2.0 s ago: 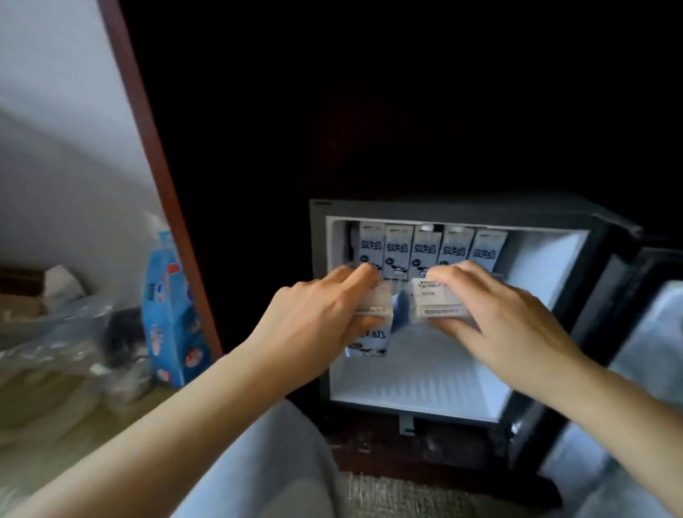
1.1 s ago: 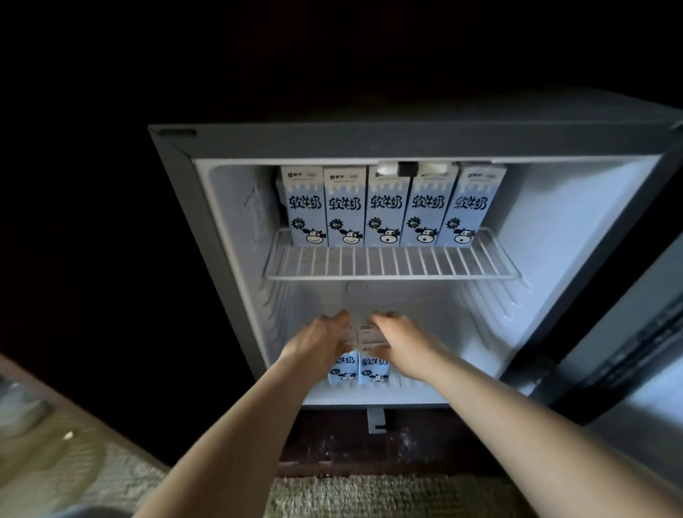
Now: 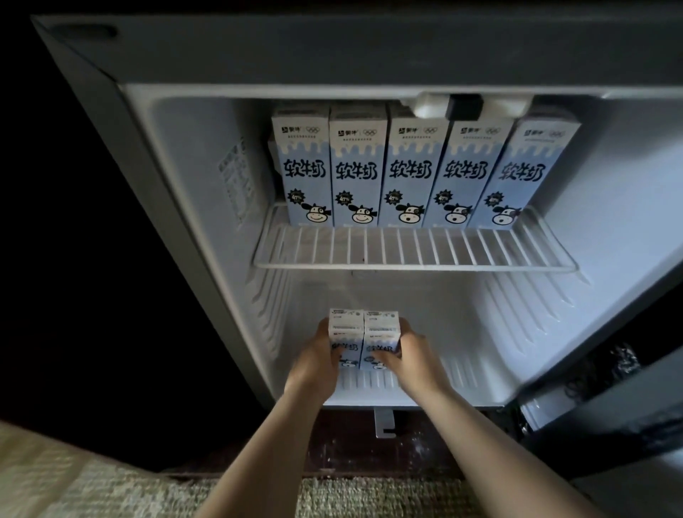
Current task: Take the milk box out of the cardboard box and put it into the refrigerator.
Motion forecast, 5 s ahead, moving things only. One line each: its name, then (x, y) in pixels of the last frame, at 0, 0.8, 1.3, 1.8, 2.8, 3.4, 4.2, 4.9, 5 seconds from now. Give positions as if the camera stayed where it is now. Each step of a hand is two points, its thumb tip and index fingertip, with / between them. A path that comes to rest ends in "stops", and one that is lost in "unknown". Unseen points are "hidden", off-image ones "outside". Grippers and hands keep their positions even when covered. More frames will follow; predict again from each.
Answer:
blue and white milk carton: (346, 339) (342, 304) stops
blue and white milk carton: (380, 340) (374, 307) (370, 302) stops
left hand: (336, 343)/(339, 322) (333, 310)/(334, 289) (341, 330)/(338, 326) (260, 353)/(270, 345) unknown
right hand: (370, 350)/(380, 324) (367, 309)/(376, 282) (371, 319)/(384, 336) (322, 352)/(348, 370) unknown

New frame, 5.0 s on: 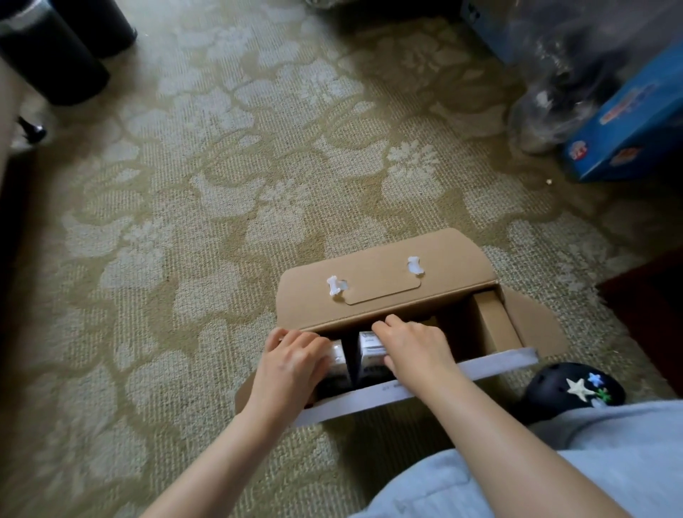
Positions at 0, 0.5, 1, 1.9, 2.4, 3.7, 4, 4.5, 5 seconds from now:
blue and white milk carton: (334, 365) (336, 363) (377, 345) hidden hidden outside outside outside outside
blue and white milk carton: (372, 355) (378, 357) (421, 346) hidden hidden outside outside outside outside
left hand: (331, 355)/(326, 357) (334, 379)/(331, 350) (370, 351)/(373, 314) unknown
right hand: (380, 351)/(372, 324) (383, 354)/(378, 326) (414, 335)/(410, 299) unknown

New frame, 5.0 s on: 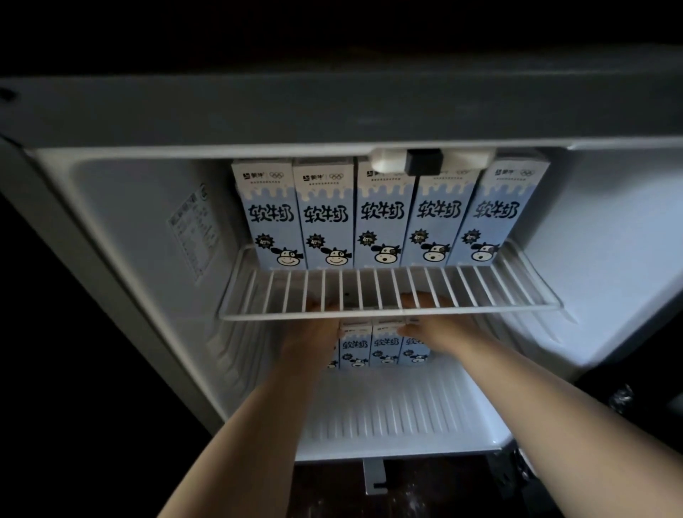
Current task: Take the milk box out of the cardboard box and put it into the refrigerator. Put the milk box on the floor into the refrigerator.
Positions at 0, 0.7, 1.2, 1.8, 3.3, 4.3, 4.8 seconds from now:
blue and white milk carton: (332, 348) (320, 322) (322, 332) (324, 343) stops
left hand: (336, 318)/(333, 315) (365, 354)/(360, 322) (621, 507)/(532, 444) unknown
right hand: (397, 329)/(395, 308) (406, 354)/(399, 315) outside/(644, 454) unknown

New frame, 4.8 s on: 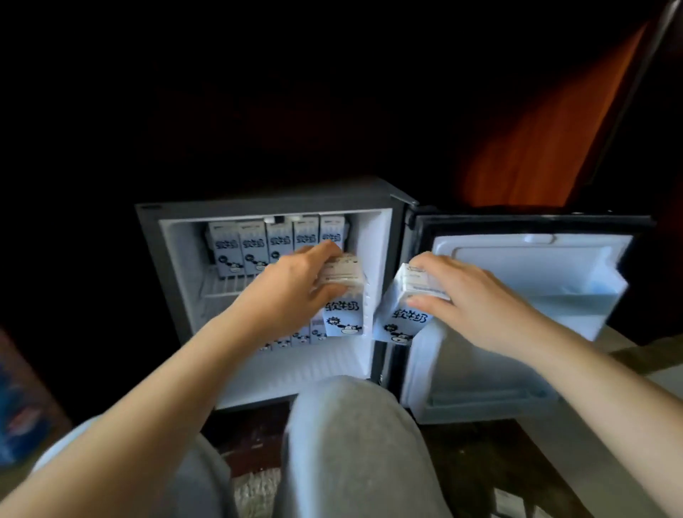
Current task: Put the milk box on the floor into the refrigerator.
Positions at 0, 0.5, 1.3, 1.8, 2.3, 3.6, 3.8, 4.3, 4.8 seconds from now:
blue and white milk carton: (343, 297) (236, 254) (231, 258) stops
blue and white milk carton: (407, 305) (281, 249) (260, 257) (259, 254) stops
left hand: (348, 285)/(345, 257) (238, 256)/(231, 232) (236, 266)/(221, 246) (230, 279)/(228, 261) (236, 275)/(231, 267) (508, 340)/(499, 339) (563, 409)/(546, 399) (513, 511)/(506, 501) outside/(507, 517)
right hand: (401, 296)/(407, 275) (288, 258)/(294, 238) (258, 268)/(274, 262) (257, 275)/(273, 277) (258, 274)/(273, 275) (507, 349)/(503, 336) (568, 418)/(566, 408) outside/(565, 517) outside

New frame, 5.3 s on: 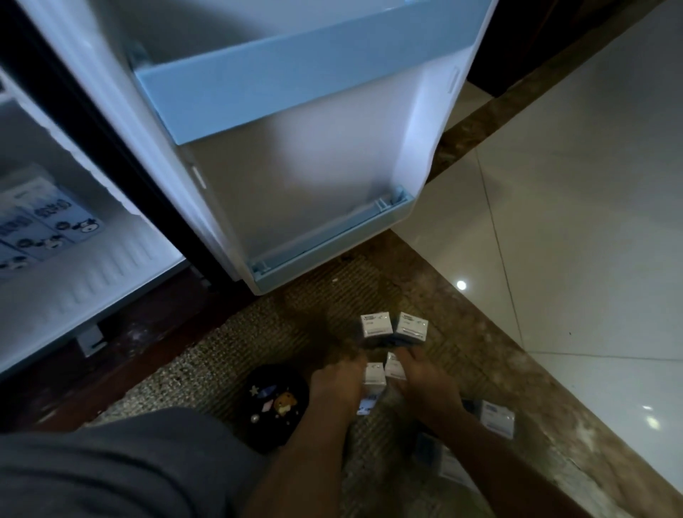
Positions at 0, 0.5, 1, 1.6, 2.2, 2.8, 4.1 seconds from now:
blue and white milk carton: (371, 385) (360, 394) (195, 341) outside outside outside outside
blue and white milk carton: (396, 370) (410, 400) (323, 338) hidden outside outside outside
left hand: (364, 381)/(363, 359) (360, 377)/(359, 355) (199, 299)/(211, 255) outside outside outside outside
right hand: (386, 373)/(390, 348) (403, 380)/(399, 359) (311, 276)/(343, 249) unknown

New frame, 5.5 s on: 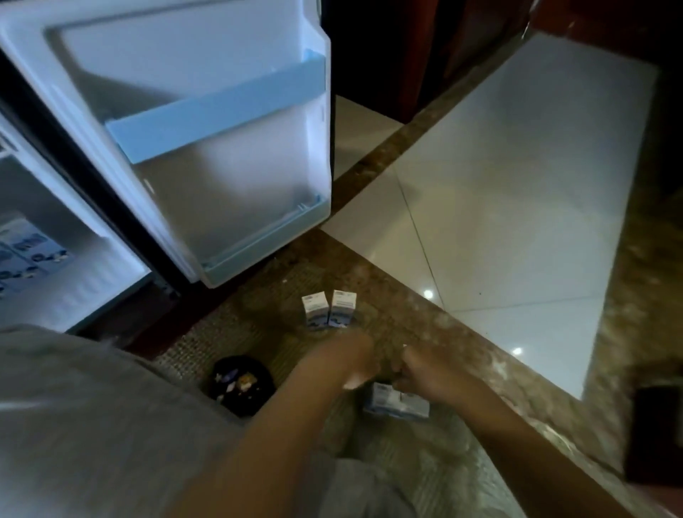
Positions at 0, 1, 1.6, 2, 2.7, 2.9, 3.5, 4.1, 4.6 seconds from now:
blue and white milk carton: (384, 399) (367, 309) (95, 145) outside outside outside outside outside outside
left hand: (378, 361)/(372, 363) (361, 339)/(360, 309) (141, 185)/(117, 175) outside outside outside outside outside outside
right hand: (393, 377)/(400, 369) (366, 292)/(358, 274) (39, 114)/(43, 40) outside outside outside outside outside outside

